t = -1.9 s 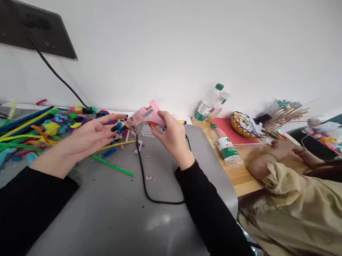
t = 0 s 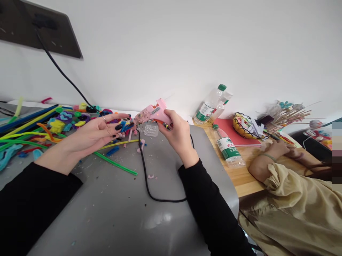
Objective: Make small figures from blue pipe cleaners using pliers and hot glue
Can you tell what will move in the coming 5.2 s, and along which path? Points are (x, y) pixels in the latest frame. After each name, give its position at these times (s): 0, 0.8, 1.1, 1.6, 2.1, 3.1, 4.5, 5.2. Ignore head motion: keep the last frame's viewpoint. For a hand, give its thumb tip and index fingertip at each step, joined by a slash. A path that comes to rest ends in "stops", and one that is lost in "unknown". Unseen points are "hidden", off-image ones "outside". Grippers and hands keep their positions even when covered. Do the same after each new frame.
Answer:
pink hot glue gun: (155, 112) (157, 112) (158, 112) (157, 111) (187, 115) (174, 118) stops
folded blue pipe cleaner piece: (125, 125) (126, 126) (126, 127) (125, 125) (125, 124) (133, 133) (135, 135) (136, 134)
left hand: (125, 127)/(129, 116) (124, 126)/(128, 116) (124, 126)/(127, 116) (122, 124)/(127, 117) (126, 129)/(129, 118) (132, 132)/(140, 123) (133, 133)/(140, 127) (133, 133)/(137, 133)
right hand: (159, 122)/(161, 114) (161, 121)/(164, 114) (162, 121)/(163, 113) (164, 119)/(164, 111) (185, 121)/(188, 120) (137, 137)/(136, 130) (139, 139)/(137, 135) (141, 136)/(137, 135)

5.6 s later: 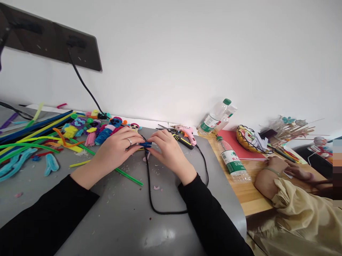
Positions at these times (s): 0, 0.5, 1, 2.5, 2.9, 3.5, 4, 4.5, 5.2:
folded blue pipe cleaner piece: (146, 144) (146, 146) (145, 145) (146, 144) (147, 144) (138, 137) (136, 131) stops
black and yellow pliers: (176, 135) (176, 135) (176, 135) (176, 135) (176, 135) (174, 134) (177, 117) (190, 115) (197, 110)
left hand: (143, 143)/(147, 143) (143, 144)/(147, 145) (144, 144)/(147, 142) (143, 143)/(148, 143) (142, 142)/(146, 143) (135, 135)/(138, 136) (132, 132)/(135, 133) stops
right hand: (147, 147)/(146, 145) (148, 147)/(146, 147) (149, 146)/(147, 147) (149, 145)/(146, 146) (147, 146)/(145, 142) (182, 140)/(179, 138) (188, 127)/(185, 128) (193, 122)/(193, 127) (194, 122)/(200, 133)

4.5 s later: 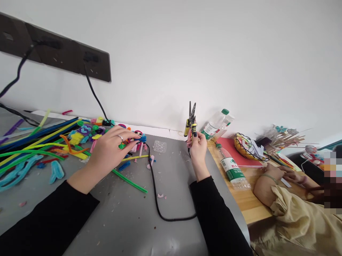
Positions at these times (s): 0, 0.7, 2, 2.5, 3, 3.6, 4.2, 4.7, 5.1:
folded blue pipe cleaner piece: (142, 139) (142, 138) (130, 124) (132, 125) (134, 126) (136, 127) (136, 127) (133, 131) hidden
black and yellow pliers: (191, 123) (198, 119) (156, 144) (152, 145) (150, 147) (151, 146) (151, 145) (147, 146) (143, 149)
left hand: (138, 138)/(141, 140) (138, 138)/(142, 140) (126, 127)/(124, 124) (130, 127)/(126, 125) (131, 129)/(128, 128) (133, 130)/(129, 128) (133, 129)/(129, 126) (154, 159)/(156, 136) (157, 165)/(161, 137)
right hand: (194, 130)/(193, 134) (196, 130)/(201, 140) (159, 160)/(162, 135) (154, 163)/(153, 141) (151, 164)/(151, 143) (151, 163)/(150, 142) (152, 161)/(152, 141) (152, 165)/(150, 142) (151, 170)/(148, 144)

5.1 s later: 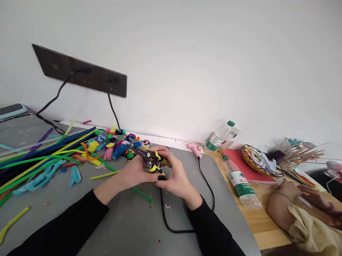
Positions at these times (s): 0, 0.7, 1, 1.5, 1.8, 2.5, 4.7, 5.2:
folded blue pipe cleaner piece: hidden hidden hidden hidden hidden hidden (133, 184) (151, 179)
black and yellow pliers: (151, 159) (150, 159) (152, 158) (151, 157) (150, 159) (152, 161) (156, 177) (165, 173)
left hand: (164, 175)/(168, 148) (162, 174)/(167, 148) (163, 174)/(166, 150) (165, 170)/(164, 153) (163, 168)/(161, 152) (163, 171)/(164, 154) unknown
right hand: (158, 179)/(155, 154) (157, 179)/(156, 156) (157, 178)/(158, 157) (155, 175)/(166, 158) (157, 171)/(165, 154) (159, 174)/(157, 157) (160, 179)/(159, 164) (162, 176)/(166, 163)

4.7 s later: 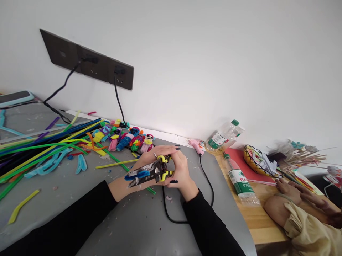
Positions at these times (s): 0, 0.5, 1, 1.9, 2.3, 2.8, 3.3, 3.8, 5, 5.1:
folded blue pipe cleaner piece: (137, 175) (154, 172) (167, 157) (163, 157) (163, 156) (161, 156) (163, 156) (165, 155) (162, 151) (162, 150)
black and yellow pliers: (159, 170) (169, 167) (179, 159) (176, 159) (176, 158) (176, 158) (176, 159) (176, 158) (174, 156) (174, 156)
right hand: (163, 172)/(163, 158) (165, 169)/(170, 157) (176, 164)/(178, 155) stops

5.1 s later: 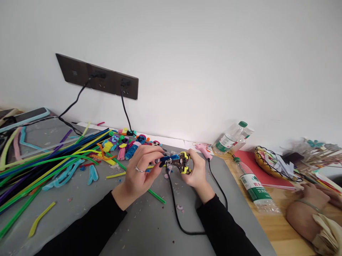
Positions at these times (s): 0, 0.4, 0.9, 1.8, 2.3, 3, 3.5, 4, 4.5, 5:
left hand: (160, 161)/(166, 157) (161, 160)/(166, 157) (159, 160)/(166, 157) (160, 160)/(166, 157) (161, 160)/(166, 157) (160, 160)/(166, 157) (159, 159)/(165, 158) (156, 156)/(162, 155) stops
right hand: (184, 170)/(184, 162) (184, 170)/(184, 162) (184, 169)/(185, 162) (184, 169)/(183, 162) (184, 170)/(183, 161) (184, 170)/(183, 162) (184, 169)/(185, 163) (181, 168)/(180, 155) (178, 169)/(178, 156) (182, 169)/(180, 159)

